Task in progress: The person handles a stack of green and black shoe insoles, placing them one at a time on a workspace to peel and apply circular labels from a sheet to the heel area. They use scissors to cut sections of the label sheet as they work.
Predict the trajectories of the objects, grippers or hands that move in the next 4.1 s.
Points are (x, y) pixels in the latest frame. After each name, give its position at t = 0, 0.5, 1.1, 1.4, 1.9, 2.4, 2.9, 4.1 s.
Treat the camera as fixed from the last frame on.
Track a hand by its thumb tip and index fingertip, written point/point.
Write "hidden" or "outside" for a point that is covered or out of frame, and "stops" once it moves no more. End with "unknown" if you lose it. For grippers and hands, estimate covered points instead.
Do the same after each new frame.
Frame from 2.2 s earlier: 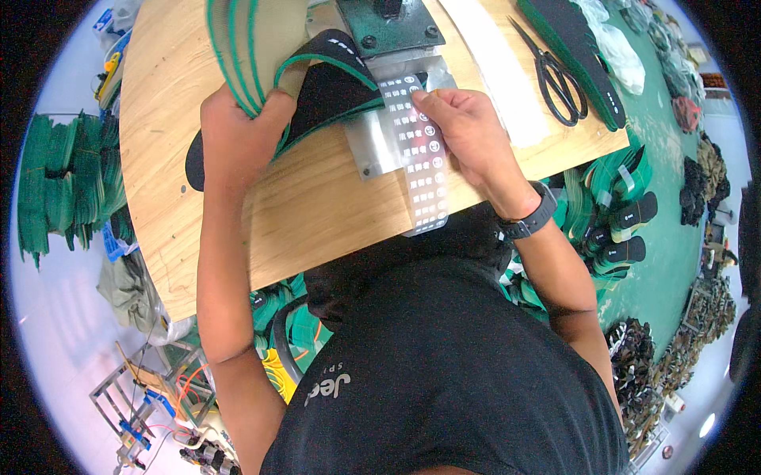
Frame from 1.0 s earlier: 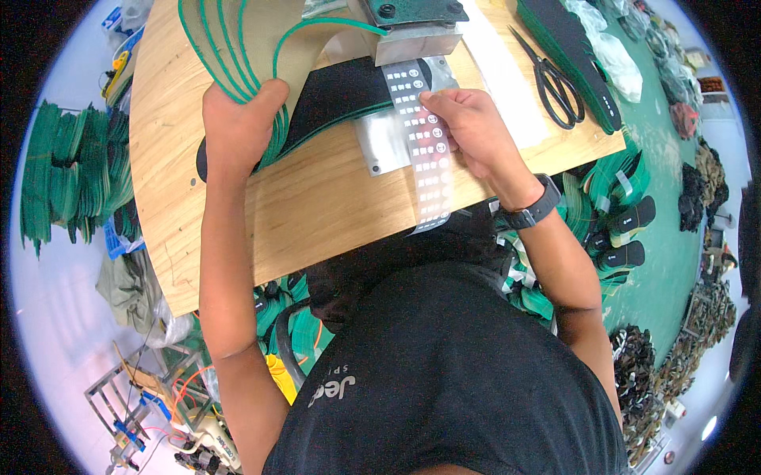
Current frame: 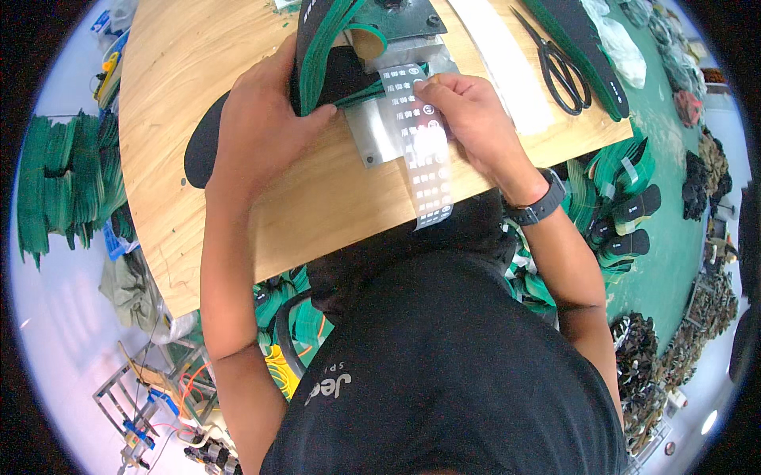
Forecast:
stack of green and black insoles: (315, 83) (280, 94) (281, 90) (302, 86) (289, 91) (272, 94) (290, 87) (261, 99)
left hand: (326, 107)/(307, 44) (262, 77)/(255, 70) (263, 78)/(250, 69) (310, 105)/(293, 42) (279, 82)/(266, 77) (251, 79)/(243, 73) (293, 95)/(276, 63) (246, 85)/(234, 77)
right hand: (420, 82)/(418, 108) (413, 77)/(412, 101) (411, 80)/(408, 108) (412, 79)/(411, 108) (445, 72)/(433, 92) (411, 83)/(412, 108) (410, 85)/(415, 113) (413, 85)/(421, 112)

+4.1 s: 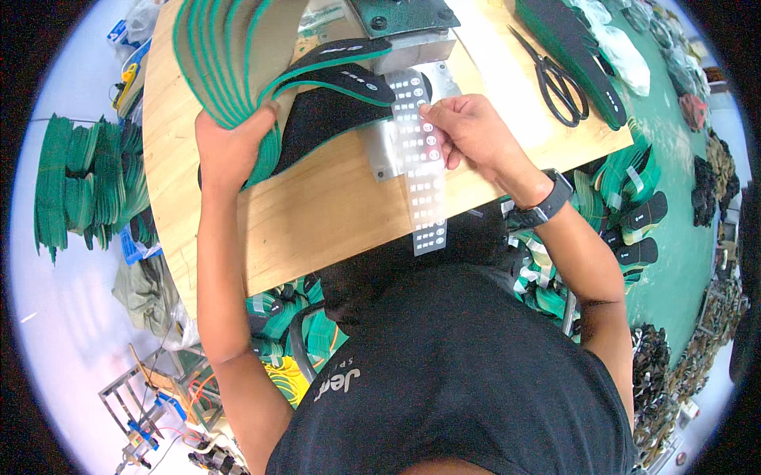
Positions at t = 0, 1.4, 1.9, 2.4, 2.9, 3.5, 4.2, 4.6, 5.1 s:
stack of green and black insoles: (285, 116) (319, 103) (296, 110) (278, 119) (280, 123) (279, 116) (282, 106) (281, 120) (279, 154)
clear label strip: (420, 160) (421, 169) (432, 169) (429, 159) (428, 158) (428, 165) (421, 156) (495, 134) (517, 140)
left hand: (272, 102)/(261, 94) (323, 134)/(301, 60) (292, 118)/(279, 84) (261, 112)/(251, 100) (264, 113)/(254, 104) (261, 115)/(249, 103) (276, 123)/(264, 106) (284, 150)/(254, 103) (252, 190)/(236, 155)
right hand: (422, 105)/(430, 131) (418, 113)/(427, 140) (436, 104)/(440, 128) (418, 106)/(430, 130) (417, 105)/(430, 133) (416, 109)/(432, 138) (419, 123)/(428, 141) (486, 81)/(485, 94) (578, 39)/(585, 49)

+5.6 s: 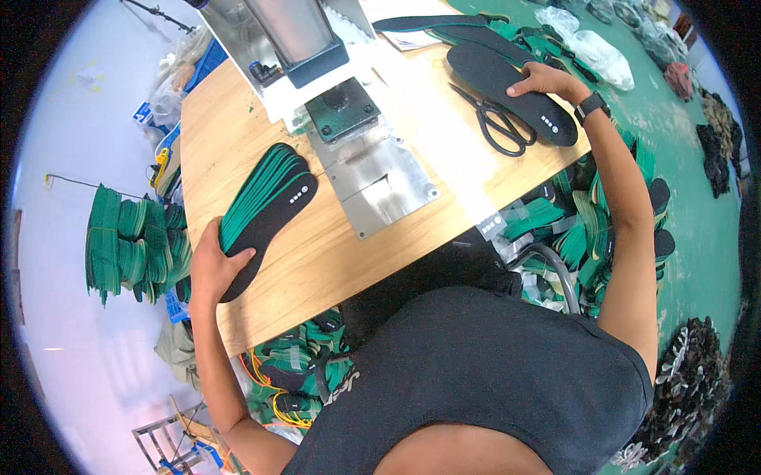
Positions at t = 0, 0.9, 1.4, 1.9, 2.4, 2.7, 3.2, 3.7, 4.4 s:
stack of green and black insoles: (259, 216) (316, 264) (266, 295) (251, 224) (259, 229) (282, 222) (278, 238) (271, 264) (269, 399)
stack of green and black insoles: (511, 90) (429, 138) (250, 271) (280, 261) (272, 262) (284, 252) (288, 263) (285, 286) (322, 406)
yellow rubber band: hidden hidden hidden (264, 208) (263, 212) (252, 221) (257, 224) (256, 237) (263, 345)
left hand: (248, 251)/(220, 218) (259, 272)/(267, 243) (228, 285)/(222, 275) (255, 305)/(202, 246) (257, 292)/(201, 236) (260, 306)/(204, 246) (268, 307)/(216, 246) (276, 320)/(226, 262) (261, 335)/(271, 322)
right hand: (512, 91)/(523, 81) (484, 165)/(434, 101) (270, 284)/(230, 242) (300, 264)/(249, 205) (301, 269)/(239, 218) (291, 273)/(233, 223) (296, 284)/(243, 229) (294, 285)/(252, 249) (354, 407)/(279, 363)

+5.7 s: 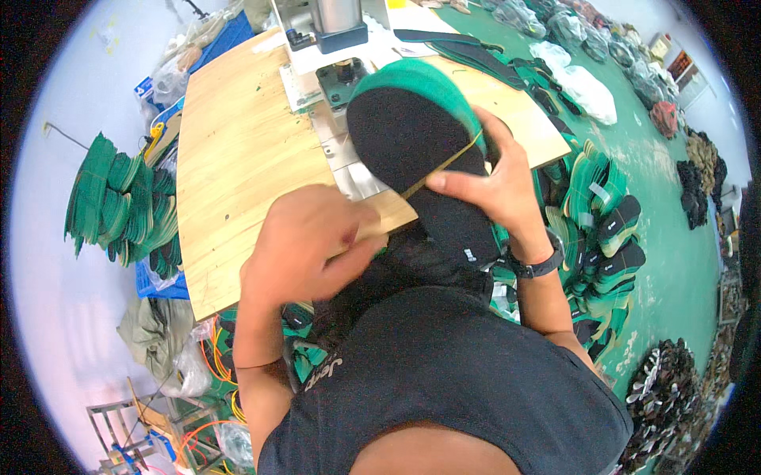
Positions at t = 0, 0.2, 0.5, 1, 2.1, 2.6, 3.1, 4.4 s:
stack of green and black insoles: (422, 89) (466, 119) (442, 111) (280, 80) (206, 376) hidden hidden hidden
stack of green and black insoles: (430, 160) (465, 137) (446, 128) (335, 85) (223, 370) hidden hidden hidden
stack of green and black insoles: hidden hidden hidden hidden hidden (93, 208) (99, 199) (275, 181)
stack of tan-backed green insoles: hidden hidden hidden hidden hidden (105, 215) (112, 211) (241, 206)
yellow rubber band: (442, 166) (477, 195) (437, 163) (317, 166) hidden hidden hidden hidden
left hand: (373, 239)/(371, 217) (431, 257)/(432, 240) (412, 192)/(319, 96) (354, 154)/(255, 89) (210, 361)/(206, 389) (79, 242)/(85, 255) (73, 211)/(87, 218) (244, 214)/(216, 196)
right hand: (433, 178)/(459, 110) (455, 126)/(475, 77) (436, 126)/(462, 54) (369, 235)/(368, 219) (339, 240)/(343, 245) (347, 247)/(348, 251) (337, 258)/(343, 256) (287, 194)/(275, 167)

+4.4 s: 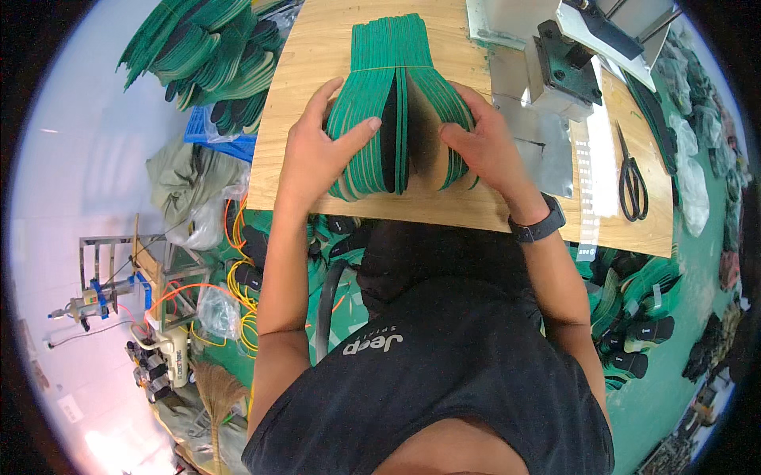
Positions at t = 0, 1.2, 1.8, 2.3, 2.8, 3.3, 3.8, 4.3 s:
stack of green and black insoles: (426, 101) (416, 97) (422, 116) (445, 161) (451, 158) (461, 168) (467, 168) (489, 154)
stack of tan-backed green insoles: (369, 107) (350, 120) (338, 34) stops
left hand: (377, 122)/(343, 80) (366, 84)/(366, 55) (407, 150)/(401, 82) (363, 152)/(364, 84) (388, 167)/(387, 107) (400, 179)/(391, 112) (400, 163)/(391, 109) (394, 103)/(402, 86)
right hand: (439, 127)/(437, 88) (408, 109)/(431, 54) (419, 200)/(455, 128) (468, 199)/(469, 147) (521, 195)/(529, 143) (521, 199)/(541, 148) (535, 199)/(551, 163) (607, 167)/(587, 143)

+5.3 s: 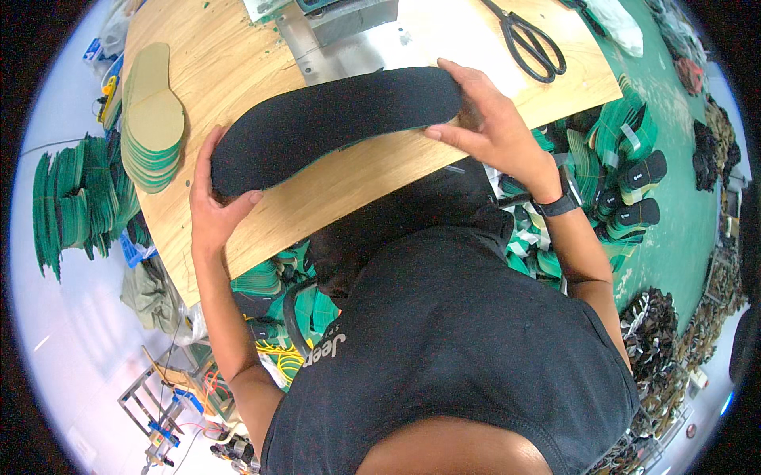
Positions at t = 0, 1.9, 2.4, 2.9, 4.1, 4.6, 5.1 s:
clear label strip: (499, 124) (499, 124) (499, 124) (499, 124) (491, 105) (445, 106) (444, 102)
black scissors: (523, 36) (523, 36) (523, 36) (523, 36) (523, 36) (523, 36) (558, 46)
stack of green and black insoles: (333, 119) (310, 84) (302, 80) (289, 76) (294, 81) stops
left hand: (258, 194)/(222, 128) (257, 164)/(203, 109) (253, 151)/(195, 105) (244, 146)/(187, 103) (376, 103)/(384, 89) (434, 84)/(438, 86) (437, 75)/(443, 75)
right hand: (432, 133)/(444, 64) (417, 77)/(413, 20) (405, 65)/(399, 8) (400, 46)/outside (450, 41)/(455, 34) (514, 76)/(524, 50) (559, 49)/(562, 20)

